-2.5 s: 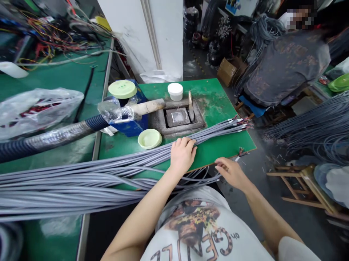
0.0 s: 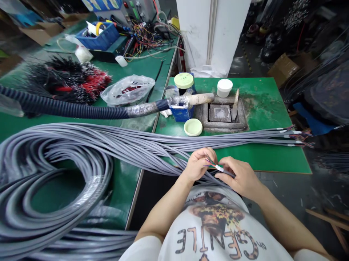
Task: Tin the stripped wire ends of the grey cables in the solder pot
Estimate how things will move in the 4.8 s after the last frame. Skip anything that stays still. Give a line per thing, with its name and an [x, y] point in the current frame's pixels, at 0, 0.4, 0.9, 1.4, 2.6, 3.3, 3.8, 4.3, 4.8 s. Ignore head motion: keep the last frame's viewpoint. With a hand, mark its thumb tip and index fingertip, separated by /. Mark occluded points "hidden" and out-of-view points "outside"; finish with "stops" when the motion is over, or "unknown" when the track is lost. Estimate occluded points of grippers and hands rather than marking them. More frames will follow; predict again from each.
grey cable with stripped wire ends: [230, 175] [241, 181] [235, 177] [230, 178] [231, 157] [245, 154] stops
left hand: [213, 161]/[210, 162] [221, 150]/[220, 153] [220, 148]/[218, 151] [213, 146]/[212, 147] [206, 147]/[210, 146] stops
right hand: [217, 175]/[218, 168] [226, 159]/[223, 164] [224, 158]/[224, 161] [216, 147]/[214, 146] [197, 123]/[199, 125] [228, 107]/[230, 111] stops

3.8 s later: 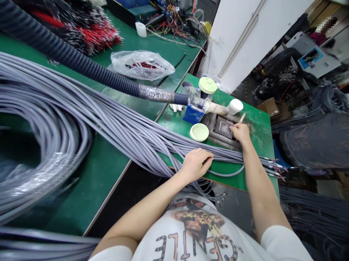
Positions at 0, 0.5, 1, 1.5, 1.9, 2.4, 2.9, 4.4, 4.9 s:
grey cable with stripped wire ends: [236, 173] [236, 173] [236, 172] [243, 178] [247, 182] [230, 176] [230, 175] [240, 185] [243, 192]
right hand: [232, 127]/[231, 130] [231, 127]/[231, 130] [232, 127]/[232, 129] [241, 132]/[242, 138] [243, 138]/[243, 144] [208, 130]/[210, 134] [210, 128]/[211, 132] [236, 134]/[236, 139] [226, 152]/[223, 150]

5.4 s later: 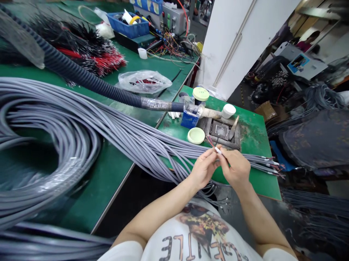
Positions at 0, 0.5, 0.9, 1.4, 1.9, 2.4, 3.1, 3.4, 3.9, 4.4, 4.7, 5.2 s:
left hand: [216, 152]/[220, 146] [222, 158]/[226, 157] [221, 159]/[224, 157] [221, 161]/[221, 161] [219, 161]/[220, 161] [221, 165]/[224, 165] [214, 155]/[213, 159] [218, 159]/[216, 163] [218, 160]/[219, 159] [216, 159]/[216, 161] [218, 157]/[216, 159] [207, 155]/[210, 156]
right hand: [220, 157]/[217, 150] [215, 152]/[216, 147] [233, 140]/[228, 144] [219, 150]/[219, 153] [250, 148]/[248, 154] [217, 158]/[212, 154] [216, 156]/[211, 152] [213, 154]/[212, 149] [213, 151]/[209, 155] [209, 150]/[216, 153] [215, 150]/[215, 153] [222, 160]/[216, 155]

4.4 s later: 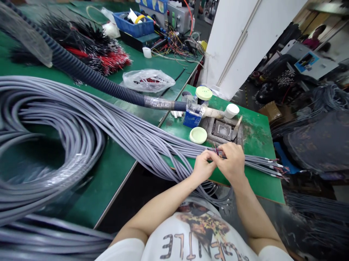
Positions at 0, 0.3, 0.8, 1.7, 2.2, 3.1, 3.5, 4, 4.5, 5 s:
grey cable with stripped wire ends: [230, 191] [231, 189] [230, 183] [236, 193] [235, 193] [256, 185] [256, 185] [252, 165] [244, 157] [246, 157]
left hand: [218, 160]/[218, 162] [221, 157]/[218, 160] [209, 155]/[212, 156] [206, 149]/[207, 149] [206, 146]/[208, 146] [208, 149]/[209, 146] [206, 146]/[207, 147] [191, 144]/[192, 141] stops
right hand: [211, 150]/[218, 153] [218, 150]/[218, 154] [224, 161]/[219, 156] [218, 172]/[215, 167] [216, 174]/[213, 169] [231, 155]/[227, 150] [229, 151]/[226, 146] [215, 130]/[213, 128] [207, 127]/[205, 127] [210, 126]/[208, 126]

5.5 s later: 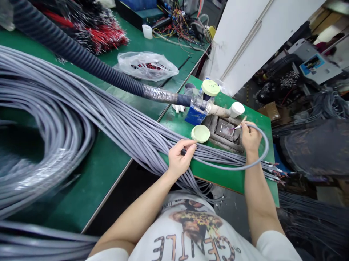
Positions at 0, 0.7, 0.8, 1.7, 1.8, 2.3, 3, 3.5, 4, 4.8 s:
grey cable with stripped wire ends: [263, 156] [255, 154] [255, 154] [242, 203] [241, 207] [239, 207] [237, 207] [236, 206] [243, 205] [251, 189]
left hand: [194, 147]/[196, 143] [195, 147]/[196, 144] [195, 147]/[197, 144] [228, 173]/[223, 183] [231, 176]/[226, 184] [223, 167]/[219, 169] [221, 165]/[219, 168] [219, 165]/[216, 167] [225, 169]/[216, 171] [223, 164]/[223, 165]
right hand: [245, 125]/[241, 124] [238, 125]/[236, 124] [237, 124]/[235, 124] [230, 179]/[224, 186] [227, 182]/[223, 194] [224, 182]/[222, 192] [225, 181]/[222, 191] [224, 179]/[221, 190] [223, 175]/[220, 168] [232, 144]/[235, 149]

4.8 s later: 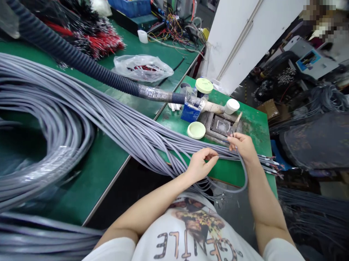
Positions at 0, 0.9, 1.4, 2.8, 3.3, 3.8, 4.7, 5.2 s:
grey cable with stripped wire ends: [245, 180] [241, 166] [249, 171] hidden hidden hidden hidden hidden
grey cable with stripped wire ends: hidden hidden hidden hidden [233, 172] [220, 172] [234, 194] [233, 193]
left hand: [218, 157]/[218, 158] [214, 156]/[216, 157] [214, 156]/[216, 157] [234, 156]/[231, 155] [225, 172]/[225, 167] [215, 163]/[214, 161] [227, 158]/[223, 159] [222, 155]/[218, 156]
right hand: [227, 138]/[230, 142] [224, 128]/[231, 130] [232, 130]/[237, 139] [231, 185]/[222, 179] [231, 180]/[224, 175] [218, 174]/[215, 178] [227, 166]/[222, 172] [226, 164]/[221, 171]

